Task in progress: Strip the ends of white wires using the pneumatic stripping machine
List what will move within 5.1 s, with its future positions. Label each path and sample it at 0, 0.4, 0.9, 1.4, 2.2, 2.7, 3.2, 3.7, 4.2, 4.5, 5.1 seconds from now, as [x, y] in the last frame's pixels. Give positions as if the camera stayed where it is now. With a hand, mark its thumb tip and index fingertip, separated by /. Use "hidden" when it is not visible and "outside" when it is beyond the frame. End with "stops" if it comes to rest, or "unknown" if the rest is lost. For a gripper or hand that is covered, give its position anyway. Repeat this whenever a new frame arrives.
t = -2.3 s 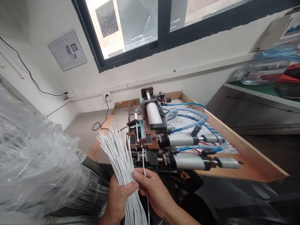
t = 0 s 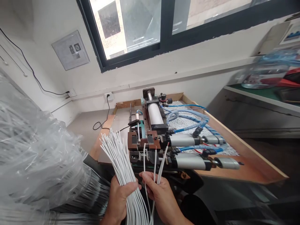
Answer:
large bundle of white wires: [125, 176] [123, 174] [123, 175] [124, 175] [121, 171] [120, 169] [122, 169] [124, 170] [123, 169] [129, 175] [128, 175]
left hand: [136, 184]/[134, 177] [134, 180]/[131, 175] [134, 182]/[131, 177] [136, 182]/[133, 176] [132, 176]/[129, 171] [131, 174]/[129, 169] [133, 173]/[130, 166] [134, 175]/[131, 171] [134, 174]/[132, 168] [141, 184]/[140, 172] [140, 184]/[138, 176]
right hand: [142, 172]/[140, 179] [143, 165]/[139, 172] [143, 172]/[142, 179] [143, 174]/[143, 184] [143, 164]/[143, 171] [142, 173]/[142, 179] [142, 167]/[141, 175] [142, 176]/[141, 180] [142, 169]/[143, 178] [140, 171]/[140, 177] [144, 171]/[143, 180]

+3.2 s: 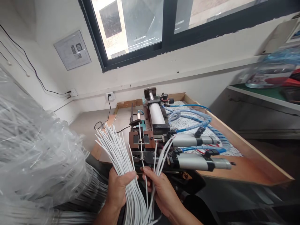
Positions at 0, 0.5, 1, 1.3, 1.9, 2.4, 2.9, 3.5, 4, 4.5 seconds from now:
large bundle of white wires: [124, 169] [126, 170] [126, 168] [131, 174] [130, 175] [129, 175] [127, 173] [125, 168] [130, 174] [128, 173]
small bunch of stripped white wires: [157, 172] [161, 179] [159, 175] [157, 176] [159, 177] [161, 178] [153, 176] [158, 171] [158, 178] [153, 174]
left hand: [135, 172]/[133, 165] [136, 174]/[133, 171] [136, 173]/[134, 168] [143, 184]/[143, 172] [142, 184]/[140, 176] [141, 185]/[140, 179] [140, 179]/[139, 172] [136, 174]/[133, 169] [142, 182]/[142, 174] [140, 182]/[139, 171]
right hand: [144, 167]/[143, 175] [144, 175]/[143, 180] [144, 169]/[145, 177] [142, 171]/[142, 176] [146, 171]/[145, 180] [146, 172]/[145, 177] [140, 172]/[140, 175] [144, 163]/[146, 171] [144, 172]/[143, 178] [142, 169]/[141, 175]

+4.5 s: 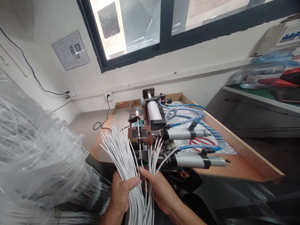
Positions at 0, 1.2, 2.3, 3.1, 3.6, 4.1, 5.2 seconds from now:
large bundle of white wires: [127, 172] [128, 175] [129, 176] [128, 178] [122, 187] [122, 207] [123, 190]
small bunch of stripped white wires: [152, 172] [159, 179] [162, 182] [164, 187] [171, 204] outside [161, 219]
left hand: [140, 180]/[139, 169] [140, 185]/[138, 174] [142, 189]/[142, 181] [140, 189]/[137, 183] [133, 192]/[129, 183] [136, 213]/[130, 195] [135, 194]/[132, 187]
right hand: [141, 167]/[141, 173] [145, 173]/[145, 180] [145, 178]/[145, 186] [149, 184]/[146, 187] [160, 205]/[155, 216] outside [157, 222]/outside

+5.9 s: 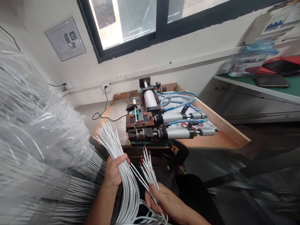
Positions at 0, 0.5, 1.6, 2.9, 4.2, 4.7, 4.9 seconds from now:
large bundle of white wires: [119, 158] [128, 158] [118, 157] [119, 146] [123, 151] [135, 165] [138, 174]
single white wire: hidden hidden hidden [140, 142] [136, 164] [145, 171] [149, 182]
left hand: [127, 156]/[126, 155] [137, 163]/[137, 160] [125, 152]/[122, 152] [129, 146]/[125, 145] [132, 150]/[130, 149] [146, 174]/[145, 171] [151, 185]/[149, 182]

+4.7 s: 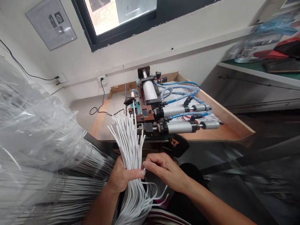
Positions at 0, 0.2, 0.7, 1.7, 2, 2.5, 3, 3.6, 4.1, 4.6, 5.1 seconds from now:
large bundle of white wires: [133, 164] [137, 174] [127, 169] [115, 151] [109, 145] [112, 143] [119, 141] [120, 142] [117, 145] [115, 145] [125, 148]
single white wire: [144, 170] [148, 182] [139, 173] hidden hidden hidden hidden hidden hidden hidden hidden
single white wire: hidden hidden hidden hidden [139, 164] [143, 145] [139, 133] [140, 137] [139, 158] [150, 160] hidden
left hand: [145, 173]/[144, 169] [150, 186]/[148, 182] [141, 178]/[138, 172] [125, 148]/[123, 149] [119, 141]/[117, 141] [118, 138]/[115, 138] [128, 141]/[124, 139] [129, 142]/[127, 139] [126, 142]/[124, 142] [121, 141]/[120, 140] [136, 147]/[133, 143]
right hand: [144, 162]/[150, 175] [145, 170]/[155, 186] [155, 160]/[156, 170] unknown

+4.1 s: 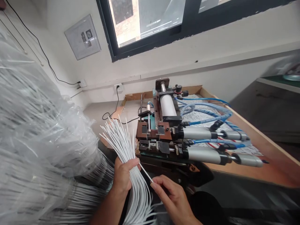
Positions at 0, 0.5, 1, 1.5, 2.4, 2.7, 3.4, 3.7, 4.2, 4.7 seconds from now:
large bundle of white wires: [129, 160] [126, 159] [137, 165] [131, 157] [132, 157] [130, 154] [129, 154] [130, 151] [134, 155] [135, 157]
single white wire: [151, 180] [163, 184] hidden hidden hidden hidden hidden hidden hidden hidden
small bunch of stripped white wires: hidden hidden hidden [152, 155] [165, 162] [168, 160] [168, 166] [171, 166] [162, 159] [168, 162]
left hand: [139, 159]/[137, 159] [134, 157]/[133, 155] [150, 167]/[147, 162] [141, 158]/[139, 155] [144, 159]/[141, 157] [139, 153]/[135, 152] [138, 152]/[136, 149] [138, 151]/[136, 147] [143, 158]/[140, 154] [146, 161]/[143, 156]
right hand: [154, 184]/[153, 188] [163, 187]/[163, 190] [156, 169]/[151, 168] [152, 154]/[148, 156] [150, 155]/[149, 160] [153, 152]/[152, 160] [150, 160]/[150, 165] [154, 158]/[152, 163] [150, 154]/[148, 161] [154, 154]/[149, 157]

